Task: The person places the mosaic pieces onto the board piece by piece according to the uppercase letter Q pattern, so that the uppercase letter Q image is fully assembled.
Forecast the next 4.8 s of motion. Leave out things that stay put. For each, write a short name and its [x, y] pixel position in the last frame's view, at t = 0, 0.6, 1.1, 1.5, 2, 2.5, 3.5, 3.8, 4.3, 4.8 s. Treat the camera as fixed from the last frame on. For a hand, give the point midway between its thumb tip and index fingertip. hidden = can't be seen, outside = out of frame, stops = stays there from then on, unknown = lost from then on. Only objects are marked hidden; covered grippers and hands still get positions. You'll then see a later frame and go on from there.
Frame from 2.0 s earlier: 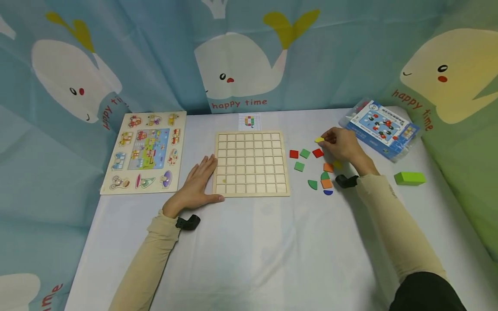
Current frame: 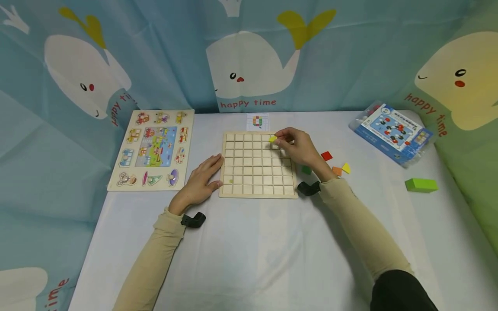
yellow trapezoid mosaic piece: [273, 139] [255, 139] [249, 144] stops
right hand: [285, 139] [266, 139] [261, 143] [260, 145] [261, 145] [261, 146] [267, 145] [281, 143] [310, 147] [314, 157]

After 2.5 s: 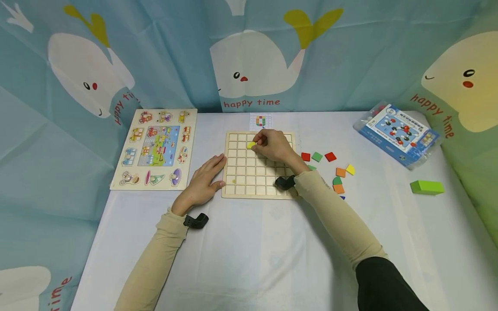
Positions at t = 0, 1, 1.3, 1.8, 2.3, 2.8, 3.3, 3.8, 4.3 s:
red square mosaic piece: [306, 156] [306, 156] [306, 156] [306, 156] [306, 157] [306, 155] [307, 153] [307, 148] [303, 145]
right hand: [264, 146] [270, 145] [284, 143] [314, 148] [318, 158] [318, 157] [319, 154] [319, 149] [315, 144]

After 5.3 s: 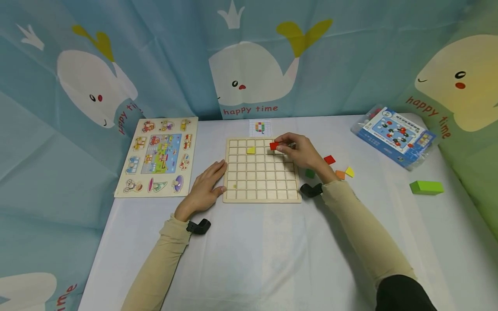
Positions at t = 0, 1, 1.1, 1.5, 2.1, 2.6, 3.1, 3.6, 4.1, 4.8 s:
red square mosaic piece: [274, 146] [261, 150] stops
right hand: [286, 145] [273, 148] [273, 148] [273, 149] [272, 149] [272, 150] [271, 150] [271, 151] [300, 148] [353, 164]

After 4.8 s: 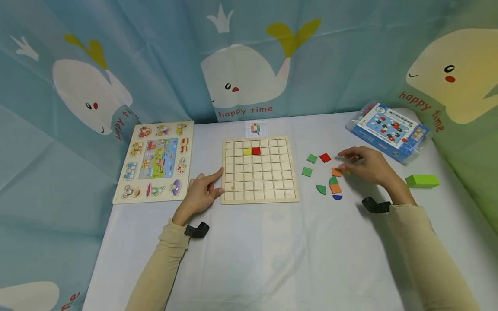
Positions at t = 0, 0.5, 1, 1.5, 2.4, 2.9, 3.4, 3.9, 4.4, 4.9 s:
yellow trapezoid mosaic piece: [346, 169] [346, 168] [345, 167] [345, 168] [330, 150] [311, 144] [285, 144] [273, 144] [267, 146] [265, 149]
right hand: [349, 161] [356, 169] [353, 168] [353, 168] [337, 150] [317, 143] [291, 144] [280, 144] [275, 146] [274, 149]

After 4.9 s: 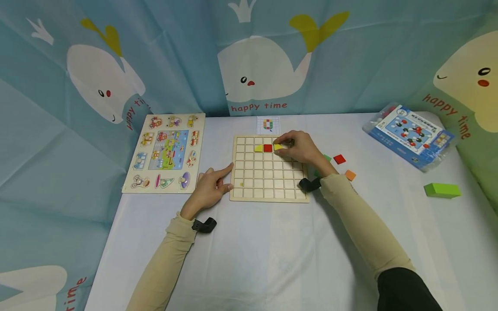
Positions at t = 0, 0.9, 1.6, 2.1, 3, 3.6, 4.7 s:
green square mosaic piece: [328, 158] [328, 158] [328, 158] [328, 158] [323, 161] [324, 154] [296, 145]
right hand: [286, 148] [285, 149] [302, 147] [331, 157] [335, 162] [336, 155] [309, 144]

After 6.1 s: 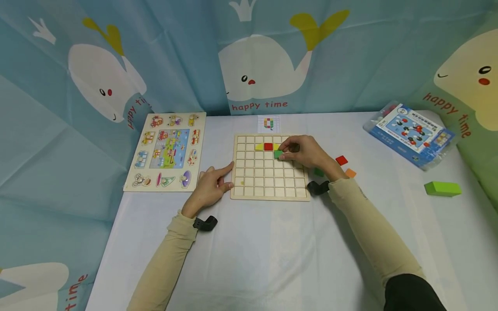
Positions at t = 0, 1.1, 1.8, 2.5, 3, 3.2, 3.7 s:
right hand: [290, 154] [291, 155] [291, 155] [325, 165] [330, 170] [326, 170] [327, 173]

